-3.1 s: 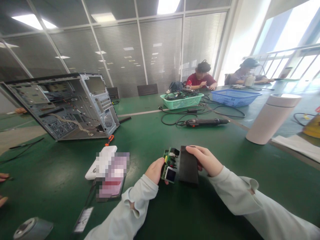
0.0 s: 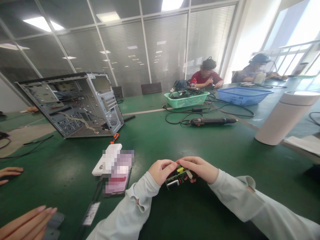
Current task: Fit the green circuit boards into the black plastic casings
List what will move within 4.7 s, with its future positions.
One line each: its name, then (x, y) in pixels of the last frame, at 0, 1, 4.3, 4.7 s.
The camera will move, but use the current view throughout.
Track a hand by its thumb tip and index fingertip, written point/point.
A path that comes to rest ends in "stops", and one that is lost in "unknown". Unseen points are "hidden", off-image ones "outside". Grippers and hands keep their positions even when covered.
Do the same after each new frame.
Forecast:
green circuit board with small display: (179, 177) (176, 171) hidden (176, 171)
black plastic casing: (313, 175) (313, 175) hidden (177, 168)
left hand: (178, 162)/(181, 169) (164, 149)/(173, 155) (165, 150)/(172, 155) (158, 147)/(168, 152)
right hand: (177, 162)/(178, 168) (176, 159)/(171, 175) unknown

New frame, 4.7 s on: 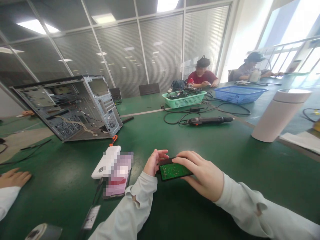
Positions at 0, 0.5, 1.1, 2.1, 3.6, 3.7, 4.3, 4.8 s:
green circuit board with small display: (175, 171) (179, 160) hidden (179, 153) (172, 164) (171, 162) (156, 152) (156, 153)
black plastic casing: (175, 169) (181, 160) (186, 169) (184, 159) (196, 160) (196, 159) (190, 152) (188, 152)
left hand: (157, 148)/(167, 152) (164, 152)/(169, 152) (173, 161)/(172, 165) (172, 158)/(170, 157) (171, 155)/(174, 164) (168, 152)/(174, 163) (152, 148)/(166, 151) (152, 149)/(166, 151)
right hand: (185, 172)/(174, 162) (185, 165)/(186, 152) (185, 157)/(187, 168) (189, 156)/(188, 149) (189, 150)/(189, 154) unknown

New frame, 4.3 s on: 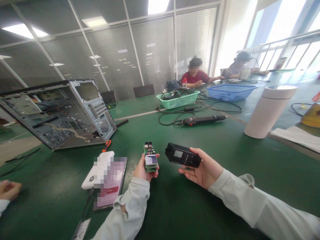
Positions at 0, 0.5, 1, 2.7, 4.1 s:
green circuit board with small display: (150, 157) (150, 157) (149, 157) (160, 162) (170, 171)
black plastic casing: (182, 155) (180, 156) (175, 166) outside outside
left hand: (145, 152)/(160, 155) (145, 154)/(159, 154) (146, 155)/(159, 154) (155, 153)/(167, 160) (159, 157)/(165, 166)
right hand: (188, 150)/(181, 157) (184, 154)/(180, 155) (189, 170)/(182, 164) (261, 167)/(260, 145) (176, 165)/(164, 180)

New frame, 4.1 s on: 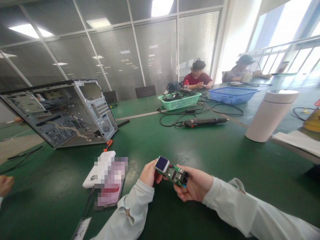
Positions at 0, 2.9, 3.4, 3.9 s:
left hand: (160, 157)/(166, 167) (160, 157)/(168, 160) stops

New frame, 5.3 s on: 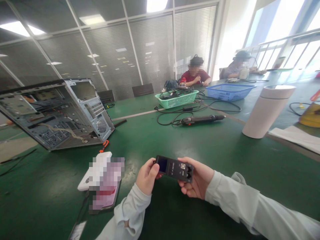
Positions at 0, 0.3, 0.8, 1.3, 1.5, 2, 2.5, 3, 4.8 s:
green circuit board with small display: hidden hidden (171, 157) (171, 156) (171, 156) (167, 163) (165, 176) (148, 159) (167, 172)
black plastic casing: (174, 169) (171, 167) (176, 163) (179, 161) (178, 161) (178, 167) (180, 175) (181, 152) outside
left hand: (159, 163)/(161, 167) (154, 158)/(159, 169) (173, 181)/(164, 163) (166, 166)/(164, 165) (166, 166)/(163, 166) (161, 163)/(158, 166) (168, 165)/(171, 172) (144, 153)/(157, 154) (160, 165)/(165, 162)
right hand: (178, 160)/(176, 176) (177, 159)/(172, 175) (175, 159)/(179, 153) (176, 159)/(180, 152) (176, 160)/(180, 152) (174, 162)/(177, 155) (173, 164)/(175, 158) (186, 150)/(179, 151) (271, 167)/(268, 144)

